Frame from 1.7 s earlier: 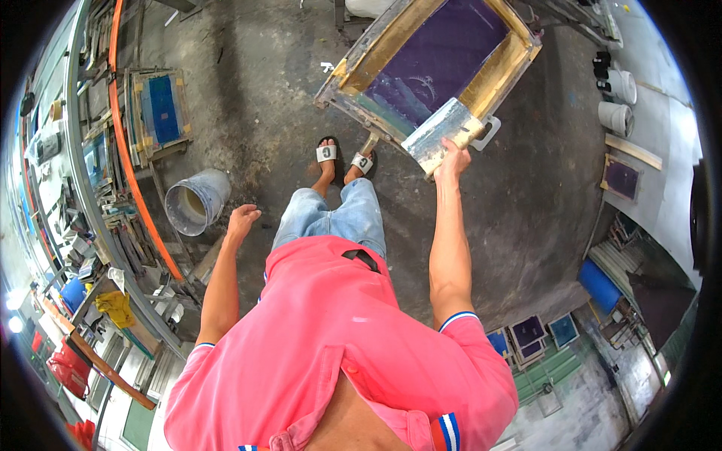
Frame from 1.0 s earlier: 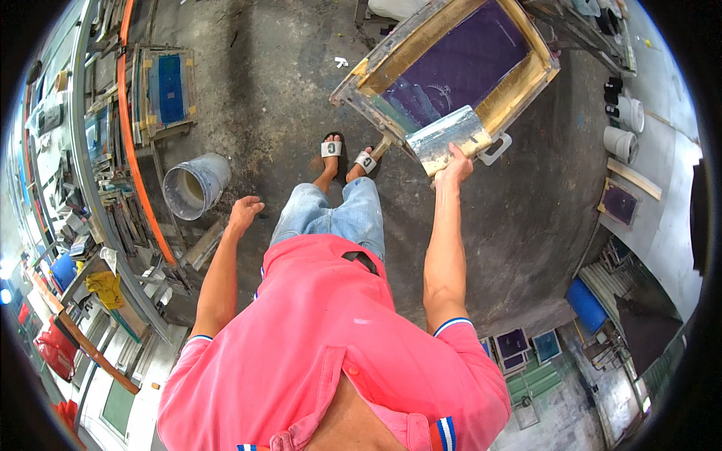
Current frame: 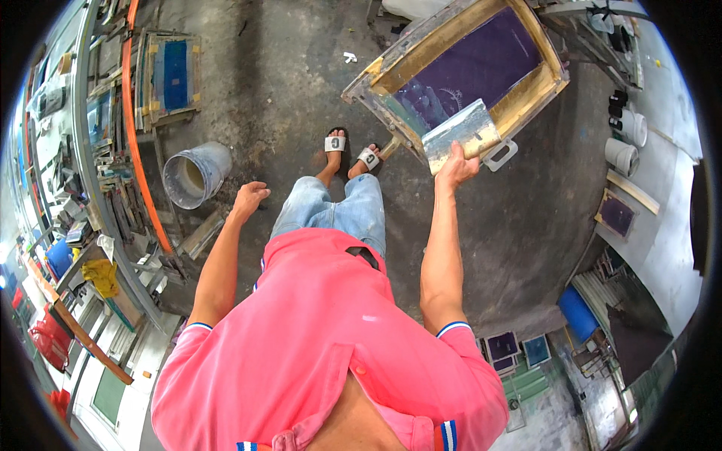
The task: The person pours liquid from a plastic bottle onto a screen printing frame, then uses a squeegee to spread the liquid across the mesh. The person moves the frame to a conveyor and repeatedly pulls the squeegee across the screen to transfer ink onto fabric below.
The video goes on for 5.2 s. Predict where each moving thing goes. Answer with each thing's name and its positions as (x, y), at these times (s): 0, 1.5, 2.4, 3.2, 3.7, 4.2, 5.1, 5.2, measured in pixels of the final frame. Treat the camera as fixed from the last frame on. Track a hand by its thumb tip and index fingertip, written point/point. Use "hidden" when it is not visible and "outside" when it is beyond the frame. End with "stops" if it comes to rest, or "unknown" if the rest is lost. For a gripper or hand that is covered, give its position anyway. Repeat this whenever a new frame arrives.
wooden screen printing frame with purple mesh: (465, 74) (465, 74) (465, 74) (465, 74) (452, 72) (440, 105) (262, 344) (260, 365)
wooden-handled squeegee: (460, 136) (474, 155) (474, 127) (433, 117) (418, 119) (423, 142) (309, 381) (305, 391)
left hand: (267, 193)/(263, 187) (268, 186)/(265, 181) (268, 187)/(265, 183) (332, 141)/(334, 122) (410, 126)/(414, 122) (421, 169)/(399, 161) (307, 392)/(304, 383) (306, 400)/(303, 390)
right hand: (456, 143)/(467, 139) (474, 157)/(484, 150) (471, 132)/(481, 126) (431, 135)/(435, 126) (487, 140)/(488, 140) (484, 170)/(484, 165) (273, 334)/(274, 330) (253, 351)/(253, 347)

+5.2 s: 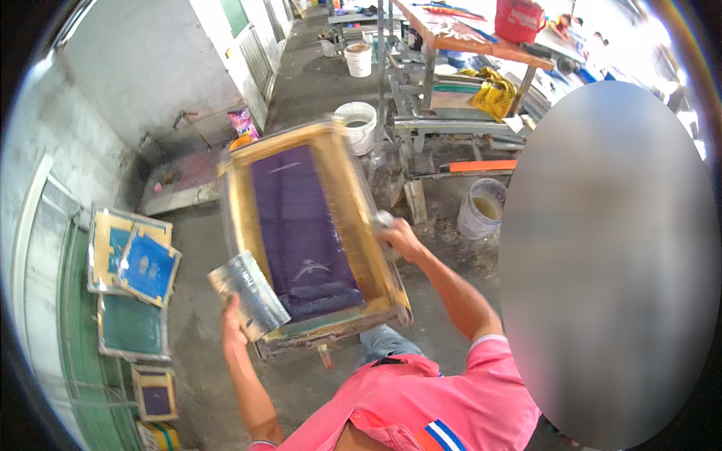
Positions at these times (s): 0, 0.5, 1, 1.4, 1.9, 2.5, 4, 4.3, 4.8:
wooden screen printing frame with purple mesh: (305, 233) (243, 154) (209, 105) (239, 79) (242, 42) (247, 32) (261, 8) (264, 6) (270, 3)
wooden-handled squeegee: (248, 295) (191, 193) (167, 128) (205, 90) (215, 60) (227, 36) (247, 11) (252, 8) (258, 4)
left hand: (236, 293)/(242, 289) (98, 209)/(104, 218) (160, 121)/(166, 129) (200, 88)/(204, 94) (211, 55)/(215, 61) (224, 33)/(225, 37) (244, 9)/(245, 12) (250, 5)/(251, 8) (257, 2)/(257, 4)
right hand: (381, 237)/(384, 238) (202, 116)/(210, 109) (250, 80)/(251, 80) (272, 61)/(273, 61) (264, 32)/(267, 32) (267, 24)/(270, 24) (273, 2)/(274, 3) (277, 1)/(277, 1) outside

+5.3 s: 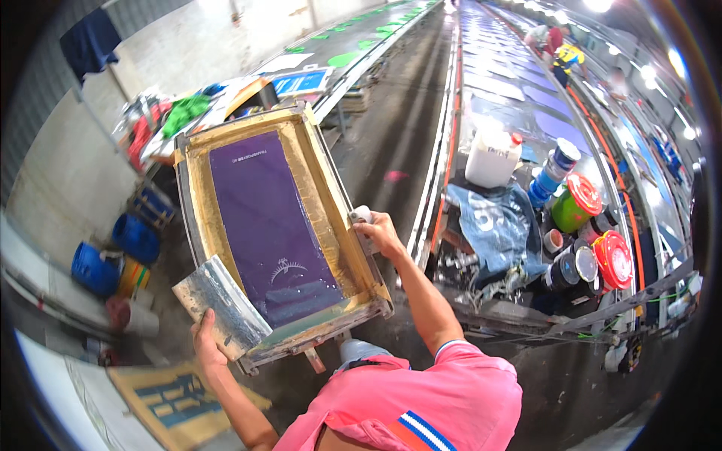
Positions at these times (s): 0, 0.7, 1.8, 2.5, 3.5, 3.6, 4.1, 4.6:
wooden screen printing frame with purple mesh: (274, 231) (375, 136) (510, 123) (505, 135) (497, 128) stops
wooden-handled squeegee: (222, 308) (311, 130) (478, 91) (479, 102) (468, 114) (465, 113) (480, 120) (532, 139)
left hand: (205, 310)/(208, 302) (307, 123)/(310, 128) (478, 86)/(480, 94) (480, 97)/(479, 105) (465, 111)/(471, 115) (462, 111)/(468, 115) (478, 118)/(483, 121) (531, 136)/(532, 138)
right hand: (356, 225)/(355, 221) (423, 150)/(425, 150) (526, 155)/(526, 158) (506, 171)/(504, 174) (505, 156)/(504, 164) (504, 156)/(503, 164) (501, 157)/(500, 164) (521, 137)/(532, 139)

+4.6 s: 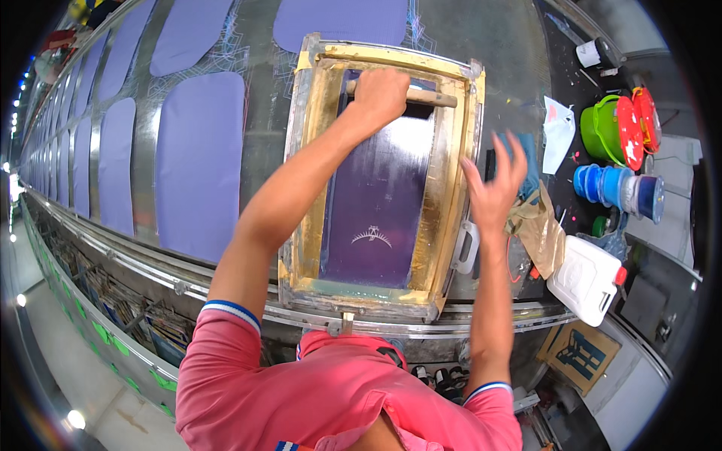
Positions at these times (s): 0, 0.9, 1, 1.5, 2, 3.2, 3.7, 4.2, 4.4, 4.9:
wooden screen printing frame with purple mesh: (378, 180) (378, 180) (378, 180) (378, 180) (378, 180) (368, 173) (218, 160) (218, 165) (220, 171) (211, 170)
wooden-handled squeegee: (400, 96) (370, 230) (365, 269) (388, 110) (388, 100) (365, 283) (219, 251) (220, 243) (219, 242) (212, 245)
left hand: (387, 94)/(390, 90) (343, 229)/(353, 221) (340, 261)/(350, 254) (364, 123)/(364, 108) (365, 109)/(367, 99) (344, 286)/(347, 282) (210, 255)/(216, 245) (204, 243)/(212, 236) (205, 242)/(215, 236) (205, 248)/(208, 242)
right hand: (458, 161)/(481, 138) (403, 232)/(397, 229) (394, 268)/(389, 264) (419, 119)/(413, 116) (418, 111)/(413, 105) (485, 196)/(483, 194) (311, 181)/(317, 180) (300, 178)/(307, 178) (304, 169)/(312, 168) (304, 171)/(311, 172)

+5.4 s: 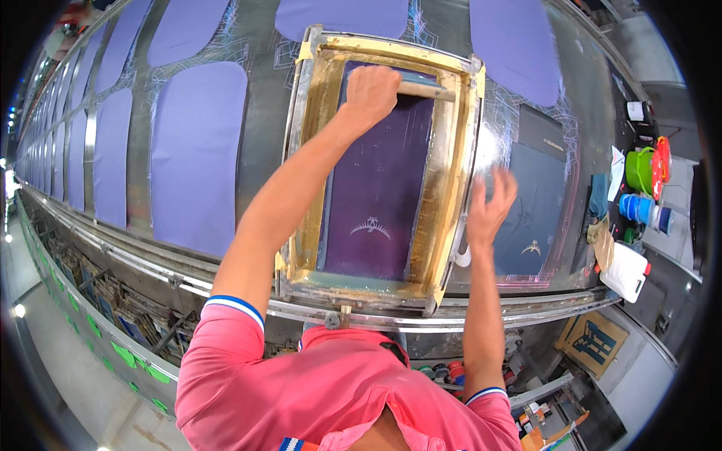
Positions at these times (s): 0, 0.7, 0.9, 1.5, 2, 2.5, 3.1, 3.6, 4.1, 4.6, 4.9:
wooden screen printing frame with purple mesh: (378, 171) (378, 171) (378, 171) (378, 171) (378, 171) (378, 171) (372, 163) (213, 146) (200, 154) stops
wooden-handled squeegee: (403, 87) (397, 94) (377, 186) (395, 112) (398, 88) (359, 273) (362, 277) (207, 248) (194, 244) (197, 186) (213, 79)
left hand: (384, 88)/(390, 87) (373, 98)/(374, 87) (353, 184)/(357, 180) (367, 115)/(368, 111) (374, 93)/(374, 85) (340, 269)/(348, 259) (340, 277)/(346, 271) (197, 249)/(201, 242) (180, 251)/(185, 243) (185, 193)/(191, 181) (205, 87)/(206, 85)
right hand: (474, 176)/(490, 164) (425, 103)/(419, 99) (407, 190)/(404, 189) (423, 121)/(419, 118) (426, 98)/(421, 93) (381, 277)/(385, 265) (486, 193)/(481, 198) (311, 166)/(316, 170) (284, 161)/(291, 162) (280, 161)/(293, 153) (223, 94)/(228, 73)

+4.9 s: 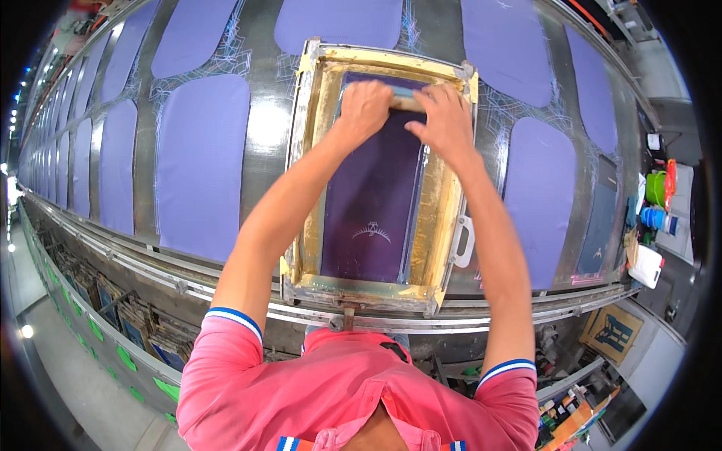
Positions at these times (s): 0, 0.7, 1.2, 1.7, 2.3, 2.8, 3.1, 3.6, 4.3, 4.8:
wooden screen printing frame with purple mesh: (376, 177) (376, 177) (376, 177) (376, 177) (376, 177) (376, 177) (379, 172) (226, 153) (220, 161) (217, 160)
wooden-handled squeegee: (399, 100) (389, 134) (366, 261) (402, 61) (380, 184) (363, 271) (368, 271) (223, 252) (210, 254) (226, 101)
left hand: (381, 105)/(382, 104) (363, 135)/(364, 131) (341, 253)/(347, 249) (373, 67)/(376, 61) (353, 184)/(360, 180) (343, 269)/(349, 261) (344, 275)/(349, 271) (210, 251)/(217, 247) (201, 261)/(204, 254) (216, 107)/(220, 104)
right hand: (418, 122)/(425, 100) (411, 144)/(409, 136) (390, 261)/(391, 258) (425, 77)/(420, 67) (404, 190)/(403, 186) (436, 222)/(456, 206) (477, 197)/(478, 194) (321, 180)/(325, 177) (302, 171)/(306, 170) (236, 112)/(240, 98)

